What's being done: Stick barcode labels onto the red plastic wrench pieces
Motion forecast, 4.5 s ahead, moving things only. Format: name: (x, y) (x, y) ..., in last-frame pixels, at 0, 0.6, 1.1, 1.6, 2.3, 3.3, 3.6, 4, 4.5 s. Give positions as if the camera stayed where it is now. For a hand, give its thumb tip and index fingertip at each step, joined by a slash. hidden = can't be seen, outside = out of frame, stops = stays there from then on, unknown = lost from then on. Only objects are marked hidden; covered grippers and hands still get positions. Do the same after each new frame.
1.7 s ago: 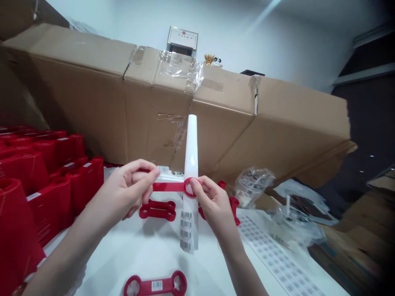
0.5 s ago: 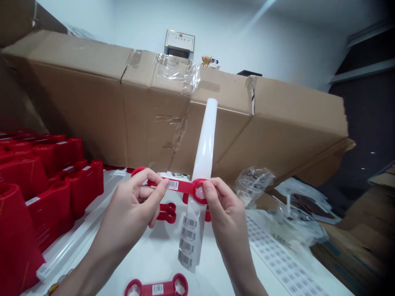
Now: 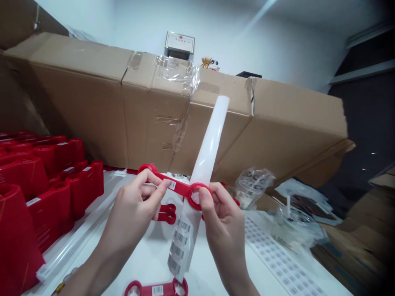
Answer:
bunch of red plastic wrenches: (179, 188) (173, 186) (180, 188) (186, 197) (186, 200) (209, 191) (207, 192) (206, 193) (209, 191)
white label backing strip: (201, 178) (196, 176) (193, 177) (196, 181) (198, 182) (230, 153) (231, 149) (225, 152) (231, 148)
small barcode label: (170, 184) (165, 183) (178, 188) (185, 203) (181, 212) (205, 223) (205, 224) (206, 223) (209, 219)
left hand: (170, 178)/(158, 196) (175, 180)/(149, 163) (161, 169)/(155, 172) (161, 178)/(155, 170) (156, 174)/(152, 170) (201, 221)/(198, 218) (198, 225)/(200, 223) (193, 229)/(199, 222) (205, 231)/(205, 224)
right hand: (199, 183)/(197, 200) (196, 182)/(192, 196) (199, 187)/(196, 199) (203, 187)/(201, 200) (204, 190)/(205, 202) (230, 189)/(219, 195) (231, 192)/(218, 194) (226, 193)/(216, 191) (227, 187)/(218, 187)

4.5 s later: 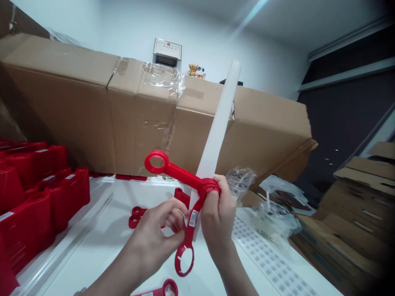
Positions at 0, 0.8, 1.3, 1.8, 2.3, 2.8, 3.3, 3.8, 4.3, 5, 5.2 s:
bunch of red plastic wrenches: (194, 191) (194, 190) (194, 187) (184, 196) (181, 208) (182, 208) (182, 208) (183, 208) (184, 201) stops
white label backing strip: (212, 150) (209, 151) (206, 158) (188, 173) (179, 184) (179, 185) (180, 185) (181, 184) (187, 179) stops
small barcode label: (194, 218) (195, 217) (193, 210) (186, 222) (184, 237) (184, 239) (184, 239) (184, 240) (185, 227) (187, 227) (189, 227)
small barcode label: hidden hidden hidden (162, 198) (162, 196) (162, 196) (163, 196) (163, 195) (169, 186) (167, 188) (169, 190)
small barcode label: hidden hidden hidden (143, 240) (144, 244) (146, 241) (146, 241) (151, 239) (150, 203) (149, 170) (151, 172)
small barcode label: hidden hidden hidden (133, 253) (137, 250) (139, 247) (140, 246) hidden hidden hidden hidden
left hand: (190, 229)/(190, 223) (191, 236)/(192, 222) (180, 223)/(179, 220) (160, 188)/(152, 207) (160, 190)/(153, 205) (159, 189)/(154, 204) (161, 188)/(154, 204) (162, 189)/(153, 205) (154, 178)/(131, 176) (152, 176)/(151, 183) (138, 166)/(137, 187)
right hand: (210, 186)/(202, 186) (210, 185)/(202, 186) (209, 182)/(201, 186) (196, 184)/(189, 193) (188, 189)/(183, 202) (189, 190)/(187, 206) (189, 190)/(187, 206) (190, 190)/(187, 205) (195, 185)/(189, 198) stops

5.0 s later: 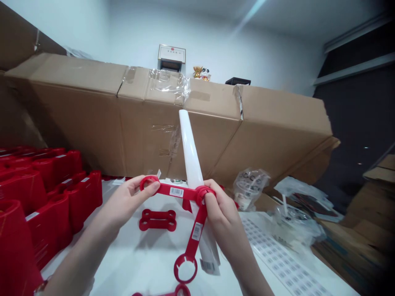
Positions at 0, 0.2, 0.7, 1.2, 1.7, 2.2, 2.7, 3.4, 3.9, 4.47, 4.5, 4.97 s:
bunch of red plastic wrenches: (194, 202) (194, 203) (193, 208) (192, 207) (190, 216) (189, 216) (189, 217) (186, 213) (188, 210) (197, 206) stops
white label backing strip: (196, 181) (196, 180) (197, 181) (192, 183) (187, 189) (186, 190) (186, 190) (185, 190) (190, 185) (197, 180) stops
small barcode label: (177, 192) (178, 193) (182, 217) (195, 236) (190, 247) (190, 249) (190, 250) (184, 242) (186, 239) (202, 234) (203, 234) (204, 239)
small barcode label: (159, 173) (161, 176) (158, 176) (133, 170) (167, 202) (167, 204) (166, 203) (166, 197) (169, 192) (179, 194) (179, 195) (180, 201)
small barcode label: hidden hidden hidden (128, 199) (143, 243) (143, 242) (142, 242) hidden hidden (113, 229) (114, 229) (118, 227)
small barcode label: hidden hidden hidden hidden hidden hidden hidden hidden hidden (219, 269) (219, 271) (218, 278)
left hand: (161, 179)/(160, 186) (148, 170)/(148, 190) (127, 208)/(131, 184) (133, 169)/(122, 162) (165, 192)/(150, 186) (165, 194)/(151, 188) (166, 192)/(151, 186) (163, 188)/(145, 180) (172, 183)/(154, 180) (137, 200)/(140, 189) (138, 199)/(140, 192) (138, 204)/(155, 190)
right hand: (204, 187)/(197, 199) (203, 187)/(199, 201) (202, 187)/(198, 201) (202, 190)/(199, 206) (196, 196)/(193, 212) (195, 196)/(191, 213) (196, 197)/(193, 215) (192, 196)/(188, 210) (197, 196)/(190, 206) (203, 184)/(199, 199) (203, 184)/(200, 199) (202, 187)/(198, 201)

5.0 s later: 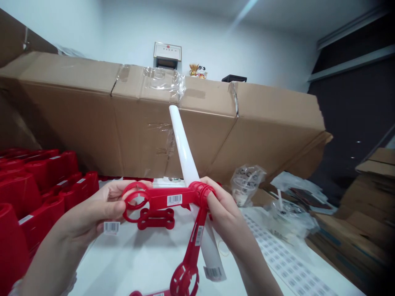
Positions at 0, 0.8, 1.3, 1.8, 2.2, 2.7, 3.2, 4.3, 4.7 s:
bunch of red plastic wrenches: (193, 205) (188, 208) (179, 219) (178, 220) (178, 221) (179, 221) (181, 215) (178, 220) (178, 220)
white label backing strip: (192, 178) (187, 182) (176, 190) (174, 191) (173, 193) (174, 192) (182, 186) (174, 189) (175, 190)
small barcode label: (175, 199) (189, 234) (179, 250) (178, 253) (178, 255) (179, 254) (180, 241) (179, 246) (179, 249)
small barcode label: (112, 227) (124, 181) (152, 207) (150, 209) (150, 210) (151, 209) (149, 191) (152, 208) (152, 208)
small barcode label: (213, 272) (213, 272) (207, 288) hidden hidden hidden hidden (203, 284) (203, 288)
left hand: (132, 203)/(150, 189) (123, 184)/(108, 168) (151, 198)/(137, 181) (148, 201)/(137, 182) (145, 203)/(135, 184) (147, 202)/(136, 183) (152, 184)/(136, 176) (148, 197)/(141, 187) (147, 198)/(142, 188)
right hand: (197, 184)/(194, 198) (195, 188)/(194, 204) (185, 196)/(183, 214) (181, 197)/(180, 217) (181, 199)/(182, 220) (182, 197)/(180, 217) (188, 198)/(185, 210) (182, 198)/(182, 214) (182, 198)/(181, 215)

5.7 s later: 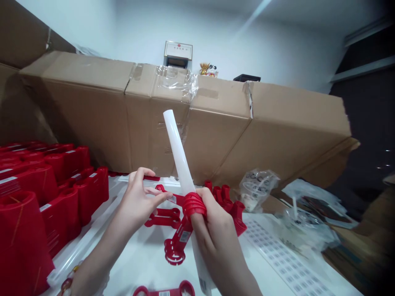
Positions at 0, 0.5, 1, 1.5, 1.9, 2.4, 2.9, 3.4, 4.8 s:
bunch of red plastic wrenches: (187, 215) (195, 210) (199, 208) (200, 214) (199, 214) (208, 197) (208, 199) (200, 216) (202, 218)
white label backing strip: (188, 188) (200, 181) (202, 178) (199, 178) (199, 178) (216, 173) (218, 172) (200, 183) (199, 185)
small barcode label: (185, 236) (192, 233) (201, 230) hidden hidden hidden hidden hidden hidden
small barcode label: (172, 198) (176, 193) (181, 190) (182, 198) (202, 236) (209, 213) (208, 213) (203, 239) (204, 245)
small barcode label: (211, 281) (207, 275) (218, 271) (214, 271) (210, 264) (226, 251) (228, 256) (177, 192) (178, 197)
left hand: (172, 188)/(155, 178) (185, 191)/(163, 178) (166, 178)/(156, 176) (156, 178)/(150, 174) (158, 180)/(141, 173) (200, 239)/(199, 243) (221, 247)/(217, 269) (176, 190)/(170, 201) (178, 193)/(170, 208)
right hand: (194, 199)/(188, 211) (206, 193)/(201, 204) (208, 184)/(203, 197) (203, 185)/(199, 196) (203, 188)/(200, 198) (223, 182)/(217, 192) (224, 182)/(219, 191) (209, 190)/(206, 206) (208, 193)/(207, 209)

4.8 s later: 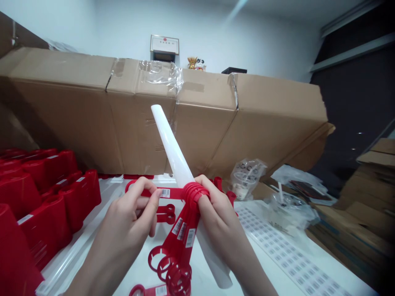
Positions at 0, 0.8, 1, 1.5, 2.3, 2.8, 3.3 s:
bunch of red plastic wrenches: (188, 211) (188, 204) (190, 202) (190, 205) (188, 207) (162, 220) (183, 213)
white label backing strip: (185, 179) (190, 174) (193, 170) (193, 170) (190, 173) (113, 163) (120, 200)
small barcode label: (191, 238) (189, 225) (193, 222) (195, 222) (196, 230) hidden hidden
small barcode label: (164, 193) (167, 185) (169, 187) (174, 198) (176, 212) (150, 231) hidden
left hand: (164, 189)/(157, 204) (150, 171)/(144, 181) (145, 171)/(141, 185) (152, 193)/(144, 184) (149, 186)/(143, 197) (138, 177)/(137, 177) (134, 183)/(137, 188)
right hand: (194, 186)/(193, 202) (195, 183)/(191, 194) (197, 179)/(193, 190) (199, 177)/(193, 189) (196, 182)/(192, 194) (176, 209)/(164, 209) (197, 188)/(187, 185)

